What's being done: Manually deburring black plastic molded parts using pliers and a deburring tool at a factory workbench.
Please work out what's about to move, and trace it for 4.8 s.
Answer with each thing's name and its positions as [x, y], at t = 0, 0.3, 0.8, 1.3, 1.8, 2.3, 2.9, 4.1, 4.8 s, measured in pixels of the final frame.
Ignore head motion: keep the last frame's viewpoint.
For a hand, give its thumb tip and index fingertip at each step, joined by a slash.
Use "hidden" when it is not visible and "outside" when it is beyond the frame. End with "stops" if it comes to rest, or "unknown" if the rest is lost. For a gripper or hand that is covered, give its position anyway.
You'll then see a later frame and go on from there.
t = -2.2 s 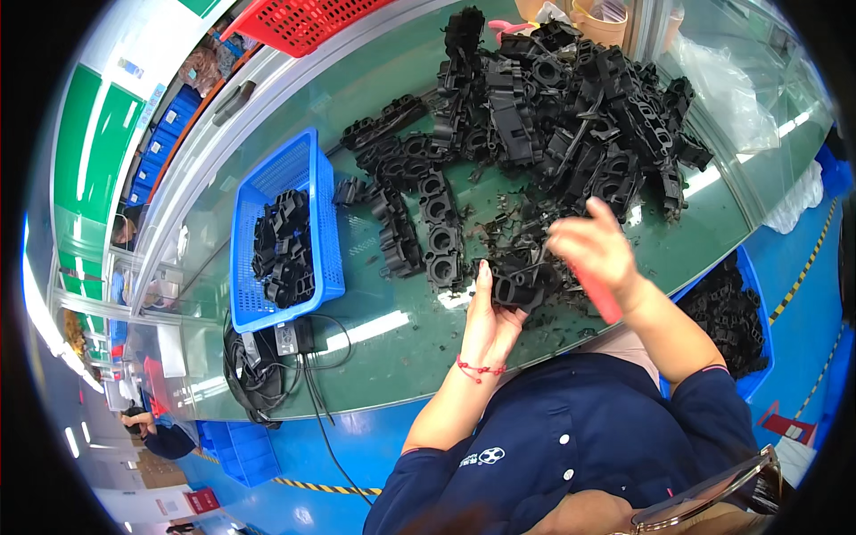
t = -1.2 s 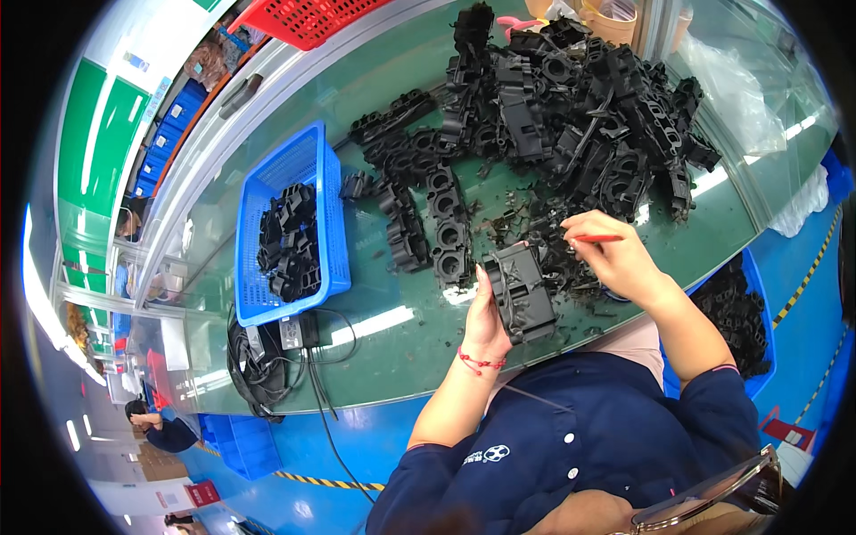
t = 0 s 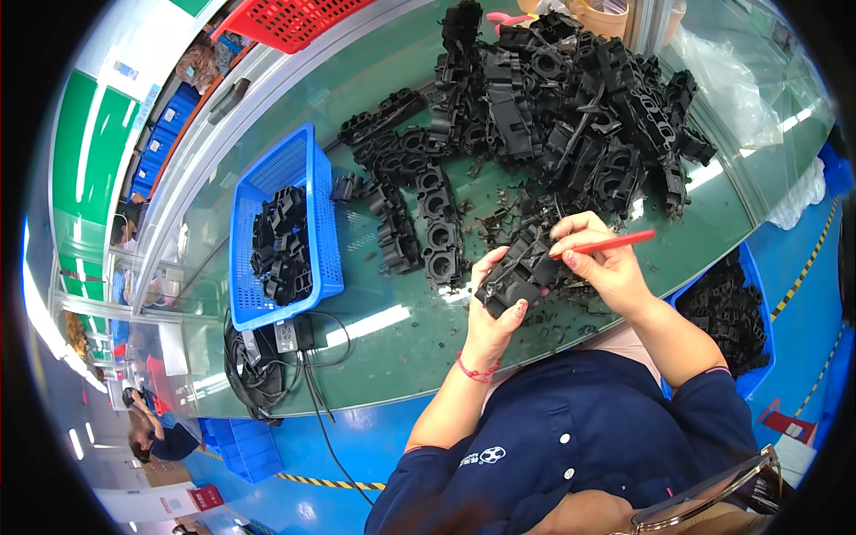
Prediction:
black plastic molded part: [518, 272] [517, 273] [517, 277] [518, 280] [524, 275] [515, 285] [508, 281] [532, 287] [506, 284]
red deburring tool: [602, 245] [599, 243] [594, 250] [587, 303] [619, 217] [576, 260] [562, 324] [594, 250] [612, 233]
left hand: [527, 302]/[501, 246] [524, 302]/[504, 247] [525, 304]/[509, 251] [530, 307]/[514, 253] [521, 310]/[514, 252] [539, 307]/[523, 248] [533, 300]/[518, 249] [506, 322]/[523, 264] [501, 305]/[498, 261]
right hand: [566, 257]/[555, 254] [563, 265]/[554, 262] [557, 275]/[548, 270] [561, 278]/[553, 258] [578, 230]/[570, 223] [542, 293]/[530, 287] [535, 302]/[523, 293] [554, 270]/[540, 268] [573, 224]/[565, 215]

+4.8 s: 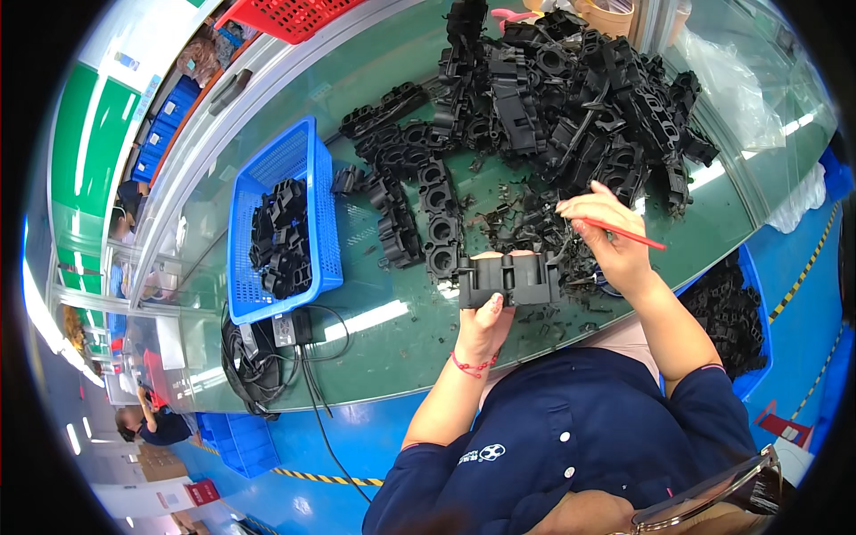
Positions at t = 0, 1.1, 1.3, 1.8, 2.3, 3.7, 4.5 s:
black plastic molded part: [508, 280] [489, 279] [506, 282] [550, 304] [548, 318] [522, 317] [531, 299]
red deburring tool: [615, 230] [610, 241] [619, 238] [592, 258] [592, 269] [613, 255] [602, 294]
left hand: [503, 300]/[500, 256] [456, 295]/[494, 257] [488, 295]/[506, 258] [557, 322]/[542, 279] [548, 313]/[541, 296] [488, 311]/[527, 274] [526, 307]/[509, 265]
right hand: [577, 220]/[569, 211] [574, 241]/[566, 234] [578, 245]/[568, 236] [559, 280]/[540, 271] [568, 253]/[557, 247] [568, 255]/[559, 245] [552, 295]/[550, 289]

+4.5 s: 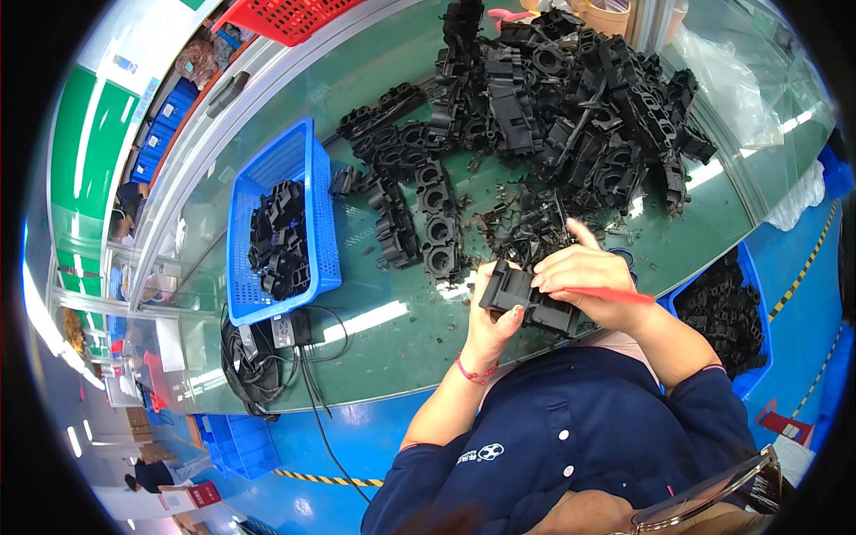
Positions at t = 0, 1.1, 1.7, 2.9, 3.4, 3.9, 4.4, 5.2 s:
black plastic molded part: [530, 298] [513, 283] [519, 283] [517, 289] [523, 289] [534, 296] [509, 281] [516, 298]
red deburring tool: [601, 293] [621, 255] [624, 245] [623, 247] [592, 249] [601, 253] [598, 246] [582, 258]
left hand: [524, 306]/[507, 264] [504, 295]/[488, 262] [516, 304]/[503, 259] [525, 290]/[506, 250] [536, 292]/[504, 251] [544, 295]/[521, 264] [508, 278]/[486, 242] [482, 262]/[546, 262]
right hand: [550, 294]/[548, 288] [579, 277]/[567, 272] [582, 249]/[577, 243] [594, 230]/[588, 223] [556, 264]/[543, 261] [578, 229]/[571, 217] [561, 258]/[550, 247] [555, 282]/[542, 281]

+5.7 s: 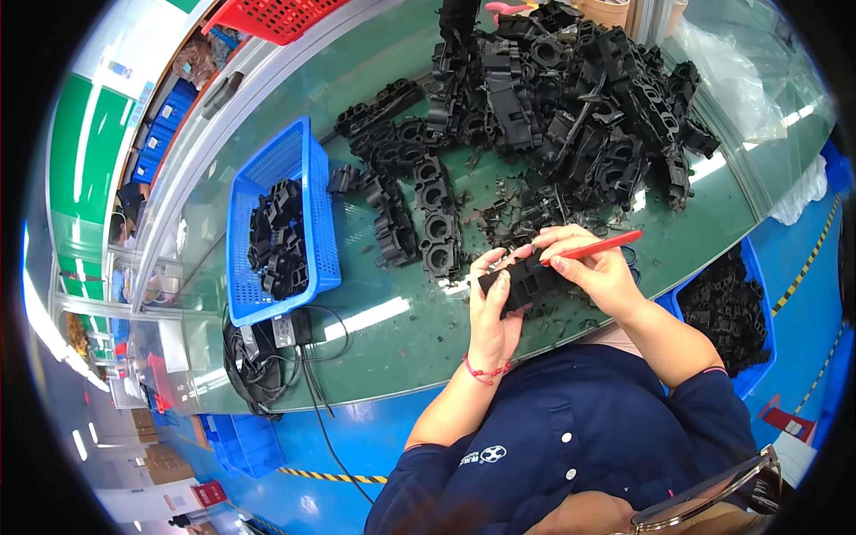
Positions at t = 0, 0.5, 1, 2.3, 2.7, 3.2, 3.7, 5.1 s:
black plastic molded part: [524, 281] [526, 285] [524, 285] [536, 290] [535, 294] [542, 302] [535, 286] [520, 275]
red deburring tool: [590, 249] [586, 251] [577, 277] [591, 233] [587, 240] [582, 271] [601, 241] [566, 290]
left hand: [499, 274]/[500, 249] [506, 272]/[507, 262] [510, 272]/[510, 264] [498, 266]/[504, 266] [499, 267]/[506, 267] [513, 272]/[518, 275] [502, 276]/[512, 260] [520, 260]/[511, 265]
right hand: [555, 265]/[545, 259] [549, 272]/[542, 265] [545, 279]/[539, 271] [560, 266]/[549, 262] [558, 275]/[549, 272] [558, 289]/[550, 283] [564, 254]/[554, 247] [542, 275]/[539, 264]

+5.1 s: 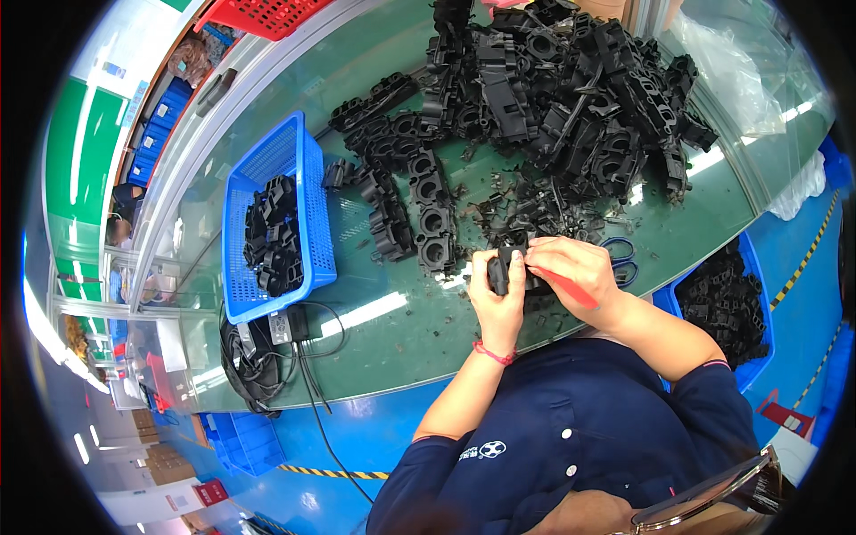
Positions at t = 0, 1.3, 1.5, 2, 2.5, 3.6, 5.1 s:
black plastic molded part: [515, 269] [529, 262] [530, 264] [535, 268] [531, 269] [533, 269] [537, 288]
red deburring tool: [562, 284] [570, 235] [561, 263] [583, 269] [575, 230] [580, 231] [637, 237]
left hand: [515, 254]/[506, 259] [515, 241]/[499, 242] [518, 241]/[503, 243] [518, 240]/[511, 245] [511, 241]/[508, 242] [512, 243]/[511, 240] [517, 248]/[529, 247]
right hand: [538, 269]/[534, 257] [547, 255]/[542, 250] [552, 268]/[543, 259] [553, 245]/[545, 236] [546, 249]/[540, 247] [547, 245]/[537, 233] [585, 243]/[577, 240]

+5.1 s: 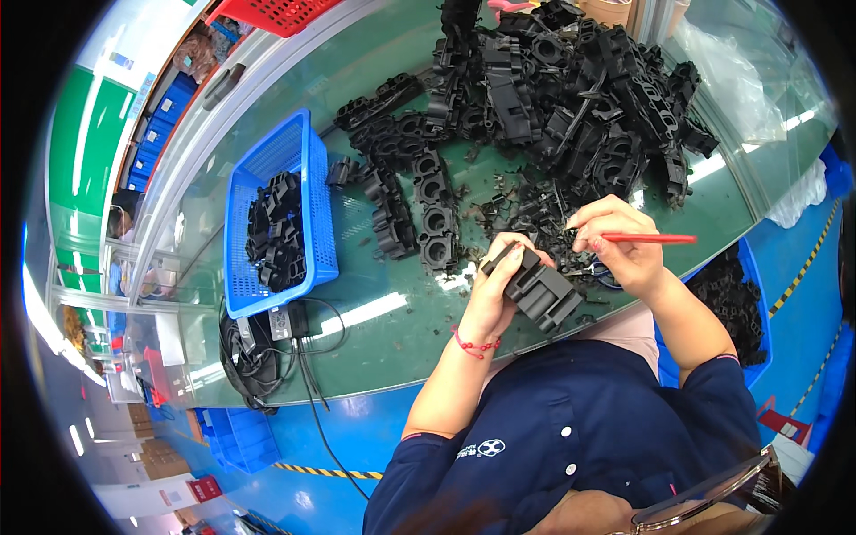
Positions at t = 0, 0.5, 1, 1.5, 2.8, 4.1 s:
black plastic molded part: [538, 288] [526, 265] [526, 253] [524, 257] [536, 260] [546, 275]
red deburring tool: [637, 238] [621, 246] [591, 247] [632, 240] [610, 278] [616, 244]
left hand: [519, 248]/[531, 247] [508, 244]/[505, 236] [515, 248]/[497, 234] [509, 261]/[492, 232] [520, 280]/[511, 245] [558, 292]/[524, 245]
right hand: [586, 244]/[579, 240] [578, 255]/[570, 243] [557, 260]/[551, 255] [591, 248]/[583, 236] [586, 239]/[582, 232] [575, 259]/[567, 249]

